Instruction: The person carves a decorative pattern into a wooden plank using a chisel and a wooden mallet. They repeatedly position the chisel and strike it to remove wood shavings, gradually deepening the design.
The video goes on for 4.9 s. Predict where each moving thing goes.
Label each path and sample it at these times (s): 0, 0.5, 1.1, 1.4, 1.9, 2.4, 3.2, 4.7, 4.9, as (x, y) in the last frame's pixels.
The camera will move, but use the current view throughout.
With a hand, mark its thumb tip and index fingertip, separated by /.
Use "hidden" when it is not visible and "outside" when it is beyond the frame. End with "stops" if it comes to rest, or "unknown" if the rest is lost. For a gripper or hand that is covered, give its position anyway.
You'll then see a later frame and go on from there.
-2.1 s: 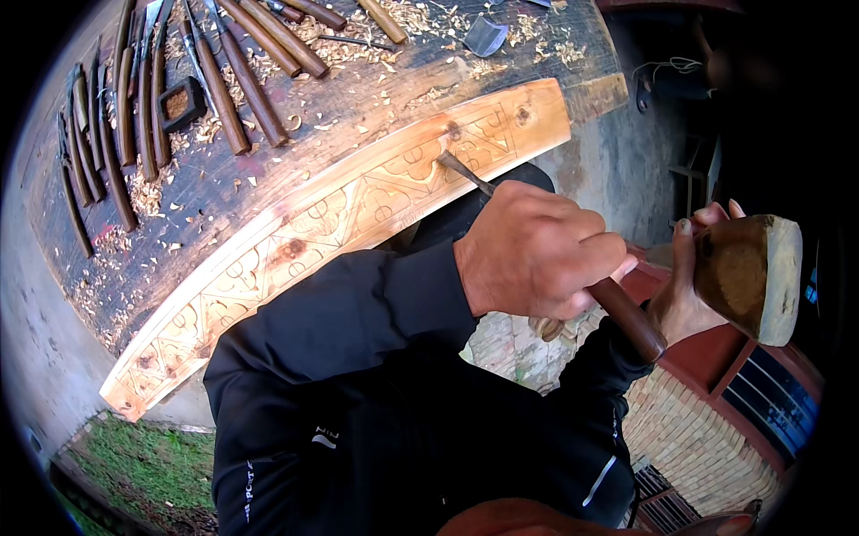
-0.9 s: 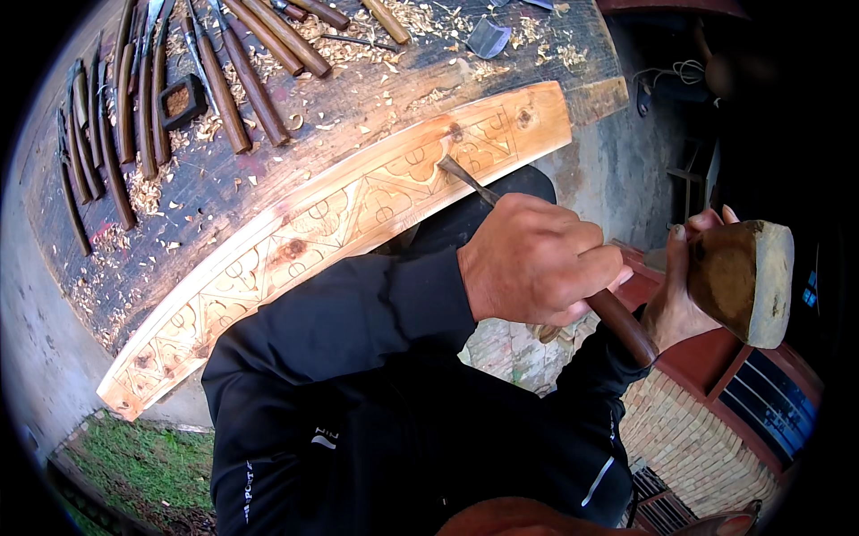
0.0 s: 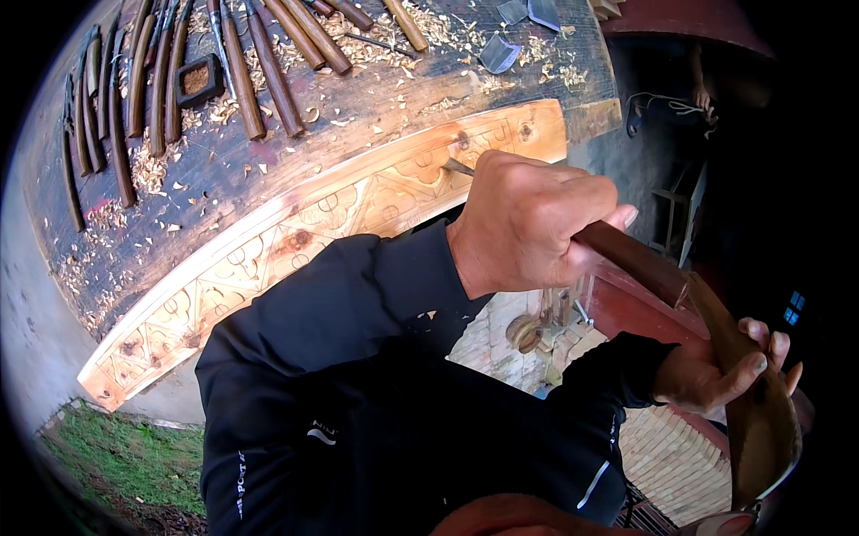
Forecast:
chisel with dark wooden handle: (574, 225) (549, 239) (536, 278) (591, 200) (595, 176) (575, 293) (590, 211) (603, 127) (592, 107)
wooden mallet: (752, 395) (738, 403) (697, 346) (737, 313) (758, 273) (650, 240) (577, 203) (583, 214) (583, 213)
left hand: (620, 217)/(565, 231) (601, 226)/(543, 244) (583, 280)/(539, 282) (634, 201)/(601, 209) (632, 173)/(606, 178) (614, 331)/(606, 294) (628, 252)/(610, 206) (652, 153)/(616, 129) (652, 125)/(609, 108)
right hand: (762, 363)/(794, 362) (738, 351)/(782, 359) (670, 278)/(720, 281) (706, 254)/(753, 250) (741, 223)/(764, 215) (634, 221)/(651, 200) (571, 193)/(574, 179) (563, 201)/(565, 192) (561, 201)/(562, 194)

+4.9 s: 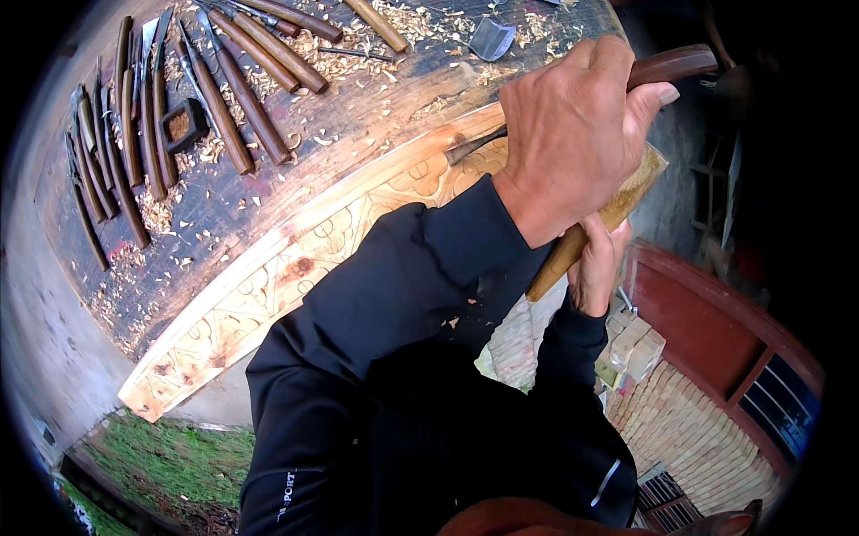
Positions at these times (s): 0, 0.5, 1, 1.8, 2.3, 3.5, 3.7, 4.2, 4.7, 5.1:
chisel with dark wooden handle: (597, 87) (601, 104) (595, 119) (597, 228) (601, 220) (617, 169) (611, 159) (606, 183) (613, 152) (602, 95)
wooden mallet: (607, 208) (753, 210) hidden (760, 229) (741, 221) (756, 221) (782, 237) (792, 226) (785, 228) (799, 203)
left hand: (670, 102)/(617, 86) (656, 115)/(614, 96) (616, 110)/(603, 106) (639, 234)/(616, 231) (648, 221)/(616, 220) (637, 176)/(630, 164) (627, 164)/(626, 149) (651, 172)/(625, 171) (634, 145)/(626, 135) (614, 87)/(605, 89)
right hand: (581, 196)/(583, 187) (727, 190)/(749, 164) unknown

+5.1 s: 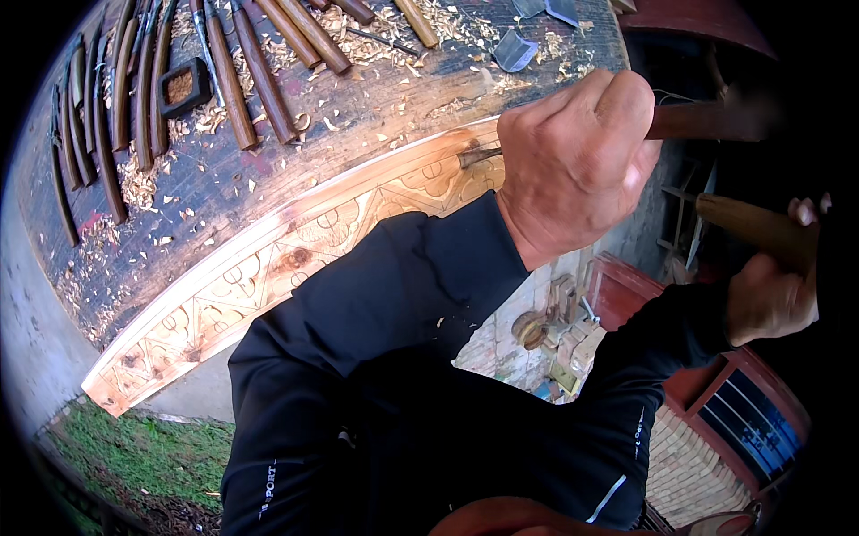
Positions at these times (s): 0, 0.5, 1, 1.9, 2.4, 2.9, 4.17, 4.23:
chisel with dark wooden handle: (625, 125) (617, 113) (605, 235) (600, 240) (625, 138) (616, 190) (325, 326) (293, 304)
wooden mallet: (778, 234) (795, 158) (735, 256) (590, 211) (590, 221) (748, 299) (540, 235) (539, 236)
left hand: (635, 118)/(631, 120) (629, 111)/(626, 109) (634, 234)/(623, 238) (615, 241)/(620, 237) (636, 149)/(627, 149) (631, 194)/(629, 191) (400, 393)/(346, 290) (253, 349)/(301, 258)
right hand: (785, 198)/(800, 175) (773, 142)/(787, 124) (712, 226)/(722, 191) (611, 221)/(569, 212) (577, 211)/(576, 192) (747, 268)/(766, 240) (516, 248)/(513, 209) (517, 247)/(514, 208)

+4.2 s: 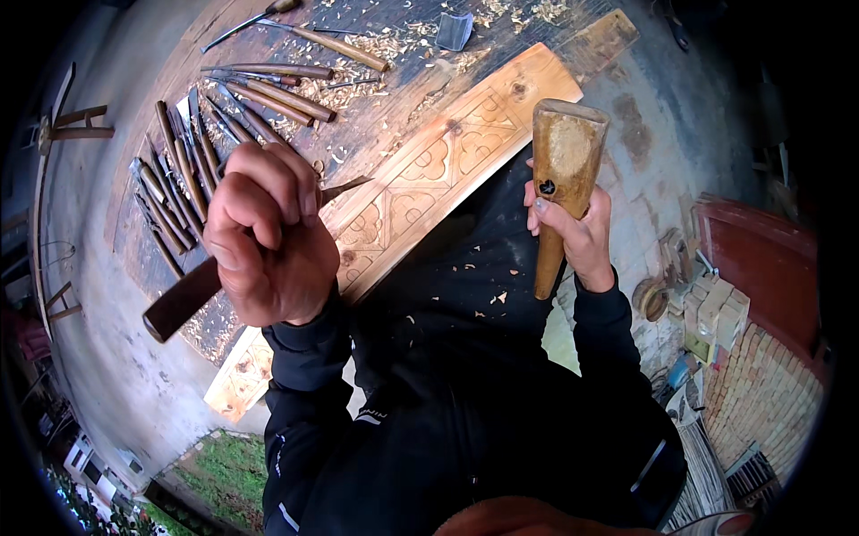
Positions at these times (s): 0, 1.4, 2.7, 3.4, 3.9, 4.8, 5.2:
chisel with dark wooden handle: (250, 249) (273, 190) (262, 172) (150, 230) (163, 219) (499, 291) (504, 276)
wooden mallet: (561, 184) (559, 182) (605, 21) (571, 147) (558, 146) (574, 144) (575, 143)
left hand: (204, 245)/(275, 237) (226, 139)/(290, 191) (232, 110)/(268, 166) (96, 238)/(141, 243) (125, 196)/(161, 210) (555, 303)/(497, 290) (558, 277)/(496, 269)
right hand: (537, 202)/(531, 167) (533, 200)/(531, 179) outside (543, 151)/(541, 150) (532, 157)/(536, 151) (550, 154)/(546, 133) (552, 153)/(547, 146)

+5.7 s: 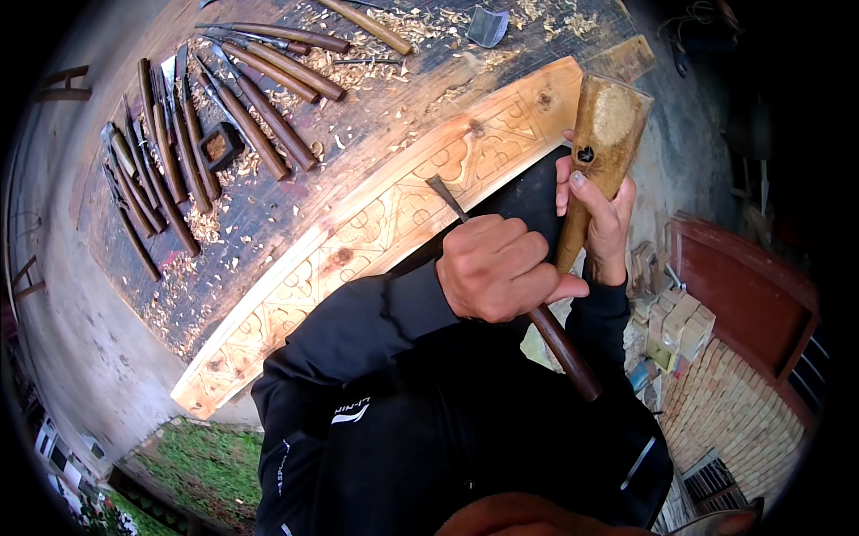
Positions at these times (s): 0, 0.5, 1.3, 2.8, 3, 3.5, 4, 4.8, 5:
chisel with dark wooden handle: (519, 287) (562, 246) (574, 198) (518, 291) (530, 281) (543, 195) (525, 188) (556, 265) (551, 264)
wooden mallet: (599, 163) (610, 160) (800, 324) (671, 254) (671, 250) (789, 324) hidden (631, 193) (608, 194)
left hand: (570, 289)/(515, 280) (611, 219)/(551, 224) (600, 160)/(547, 187) (572, 280)/(510, 284) (579, 252)/(517, 263) (578, 157)/(519, 198) (553, 142)/(501, 192) (620, 262)/(577, 255) (596, 237)/(541, 233)
right hand: (575, 173)/(568, 135) (590, 175)/(589, 139) (776, 247)/(815, 237) (614, 230)/(652, 186) (614, 227)/(654, 183) (736, 231)/(805, 209) unknown

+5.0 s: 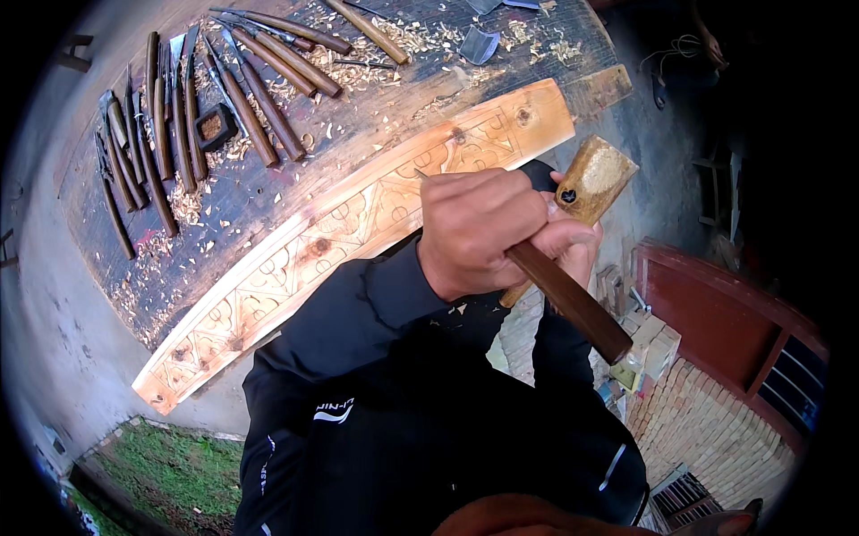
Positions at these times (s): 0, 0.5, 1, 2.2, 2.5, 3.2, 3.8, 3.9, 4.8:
chisel with dark wooden handle: (523, 255) (289, 160) (303, 173) (347, 145) (431, 159) (504, 180) (537, 222) (532, 211) (496, 199)
wooden mallet: (577, 204) (568, 209) (569, 211) (569, 210) (583, 199) (797, 285) (739, 220) (734, 218) (803, 352)
left hand: (566, 229)/(514, 226) (227, 106)/(309, 170) (256, 118)/(318, 181) (387, 88)/(387, 162) (488, 117)/(452, 166) (530, 137)/(491, 176) (574, 194)/(526, 216) (566, 179)/(520, 206) (534, 170)/(482, 205)

